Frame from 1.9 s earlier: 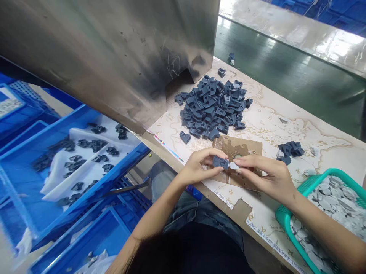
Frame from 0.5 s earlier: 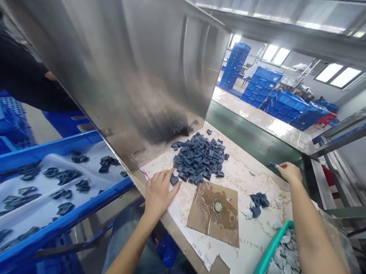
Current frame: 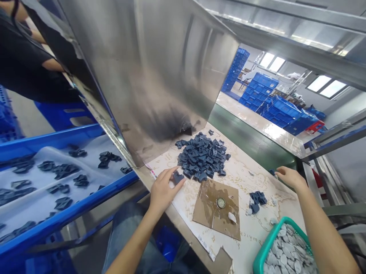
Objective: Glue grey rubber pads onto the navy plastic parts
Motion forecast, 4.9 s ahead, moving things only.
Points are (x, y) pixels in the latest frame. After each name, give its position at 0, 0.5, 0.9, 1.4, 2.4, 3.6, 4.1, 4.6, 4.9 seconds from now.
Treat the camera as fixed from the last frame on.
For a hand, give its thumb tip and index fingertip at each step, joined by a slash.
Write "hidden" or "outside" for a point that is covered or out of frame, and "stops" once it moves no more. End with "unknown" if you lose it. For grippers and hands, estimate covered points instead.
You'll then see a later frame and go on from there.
navy plastic part: (273, 173) (260, 166) stops
grey rubber pad: (276, 174) (263, 170) stops
navy plastic part: (177, 178) (175, 175) (171, 181) (172, 177) (202, 190) (205, 196) (212, 198) (215, 202) (214, 202)
grey rubber pad: hidden hidden hidden hidden (229, 196) (220, 197) (226, 196) (222, 202) (220, 202)
left hand: (182, 177)/(179, 167) (180, 177)/(176, 167) (176, 177)/(174, 168) (172, 178)/(168, 163) (201, 195)/(197, 187) (202, 201)/(207, 195) (211, 204)/(209, 197) (212, 210)/(213, 204) (211, 210)/(213, 204)
right hand: (277, 169)/(278, 175) (270, 267)/(265, 242) (278, 272)/(273, 262) (290, 264)/(284, 253) (224, 201)/(223, 195) (221, 198)/(219, 198) (227, 196)/(225, 199) (222, 205)/(220, 204) (220, 205)/(217, 205)

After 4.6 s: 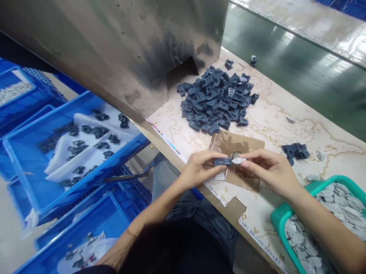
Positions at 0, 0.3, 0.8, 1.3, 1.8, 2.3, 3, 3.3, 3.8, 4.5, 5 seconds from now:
navy plastic part: (222, 161) (222, 162) (219, 164) (218, 167) (339, 105) (350, 80) stops
grey rubber pad: (238, 161) (234, 161) (231, 165) (227, 166) (348, 103) (321, 95) stops
navy plastic part: hidden hidden hidden hidden hidden hidden (217, 126) (209, 137) (204, 147) (191, 153) (204, 143)
grey rubber pad: hidden hidden hidden hidden hidden hidden hidden (335, 225) (271, 181) (241, 159) (235, 158)
left hand: (226, 167)/(229, 160) (226, 167)/(229, 160) (226, 169)/(229, 162) (222, 161)/(227, 151) (214, 152)/(221, 142) (217, 135)/(214, 128) (216, 132)/(219, 120) (211, 143)/(217, 126) (206, 145)/(205, 136) (199, 134)/(202, 147) (207, 148)/(208, 140)
right hand: (239, 163)/(238, 161) (236, 163)/(233, 162) (233, 164)/(232, 168) (234, 170)/(226, 164) (336, 106)/(333, 113) (338, 194)/(338, 195) (341, 232)/(332, 228) (338, 225)/(329, 220) (270, 181)/(266, 179) (241, 159)/(241, 157) (238, 158)/(237, 161)

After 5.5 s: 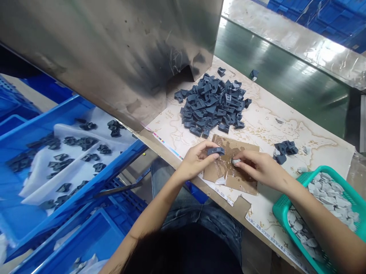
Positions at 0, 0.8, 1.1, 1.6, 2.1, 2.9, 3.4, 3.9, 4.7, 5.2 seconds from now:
navy plastic part: (215, 151) (219, 160) (219, 162) (243, 148) (283, 89) stops
grey rubber pad: (236, 162) (233, 160) (230, 165) (250, 150) (281, 95) stops
navy plastic part: hidden hidden hidden hidden (203, 131) (200, 146) (204, 145) (210, 142) (214, 143) (210, 145)
grey rubber pad: hidden hidden hidden hidden hidden hidden hidden (332, 193) (236, 163) (237, 159)
left hand: (219, 155)/(219, 149) (223, 163)/(223, 160) (223, 165)/(225, 162) (220, 156)/(220, 144) (203, 137)/(209, 133) (214, 147)/(208, 148) (208, 147)/(207, 143) (209, 144)/(208, 140) (216, 150)/(215, 139) (214, 154)/(215, 142)
right hand: (238, 161)/(236, 164) (236, 161)/(231, 159) (233, 164)/(229, 165) (250, 148)/(249, 149) (321, 105)/(320, 112) (320, 191)/(313, 192) (333, 205)/(321, 195) (332, 195)/(331, 202) (237, 162)/(240, 166) (236, 159)/(237, 161)

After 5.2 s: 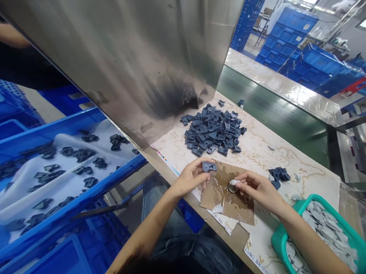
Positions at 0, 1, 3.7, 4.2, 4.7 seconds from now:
navy plastic part: (209, 167) (228, 177) (246, 107) stops
grey rubber pad: (234, 183) (237, 181) (244, 106) stops
navy plastic part: hidden hidden (197, 153) (209, 157) (205, 160)
grey rubber pad: hidden hidden hidden (254, 190) (240, 175)
left hand: (214, 176)/(214, 164) (225, 186)/(227, 178) (199, 157)/(204, 153) (211, 163)/(210, 153) (211, 165)/(208, 152)

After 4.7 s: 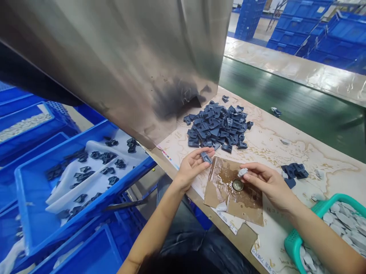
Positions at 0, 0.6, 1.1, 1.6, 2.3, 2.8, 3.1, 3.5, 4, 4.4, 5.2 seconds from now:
navy plastic part: (206, 158) (208, 159) (210, 159) (213, 164) (213, 166) (212, 173) (217, 179) (220, 185) (219, 185) (222, 186) (315, 130)
grey rubber pad: (242, 172) (245, 172) (238, 180) (236, 182) (232, 185) (237, 185) (242, 182) (238, 186) (230, 188) (233, 191) (321, 130)
left hand: (211, 163)/(209, 150) (213, 162)/(213, 154) (210, 161)/(211, 156) (218, 167)/(218, 160) (220, 173)/(219, 162) (219, 184)/(216, 167) (222, 184)/(221, 175) (225, 189)/(222, 187) (225, 187)/(218, 190) (229, 188)/(223, 192) (215, 153)/(223, 147)
right hand: (243, 174)/(239, 169) (243, 174)/(242, 172) (241, 179)/(234, 179) (238, 182)/(239, 187) (234, 183)/(235, 190) (236, 182)/(236, 186) (242, 179)/(241, 177) (239, 183)/(236, 183) (234, 189)/(229, 193) (235, 191)/(233, 194) (315, 127)/(316, 129)

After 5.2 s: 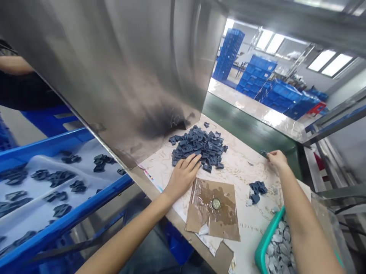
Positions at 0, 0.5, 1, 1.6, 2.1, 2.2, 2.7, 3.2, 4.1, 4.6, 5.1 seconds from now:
navy plastic part: (264, 154) (226, 134) stops
grey rubber pad: (268, 155) (228, 136) stops
navy plastic part: hidden (188, 167) (186, 171) (191, 176) (189, 172) (189, 172) (184, 172) (189, 174) (205, 193) (210, 196) (209, 200)
grey rubber pad: hidden hidden (286, 217) (256, 200) (229, 192) (222, 194) (216, 198) (213, 202) (221, 193) (221, 195) (217, 200)
left hand: (196, 171)/(203, 165) (191, 173)/(192, 175) (183, 167)/(185, 166) (193, 178)/(197, 171) (192, 175)/(191, 170) (191, 175)/(192, 170) (191, 171)/(186, 177) (192, 176)/(191, 175) (204, 194)/(208, 187) (210, 197)/(212, 193) (209, 199)/(212, 196)
right hand: (266, 151)/(267, 153) (288, 202)/(291, 208) (287, 222)/(285, 220) (260, 199)/(249, 197) (227, 194)/(225, 191) (219, 195)/(217, 195) (216, 196)/(219, 200) (214, 198)/(215, 205) (223, 190)/(222, 192) (223, 193)/(220, 195) (219, 199)/(217, 204)

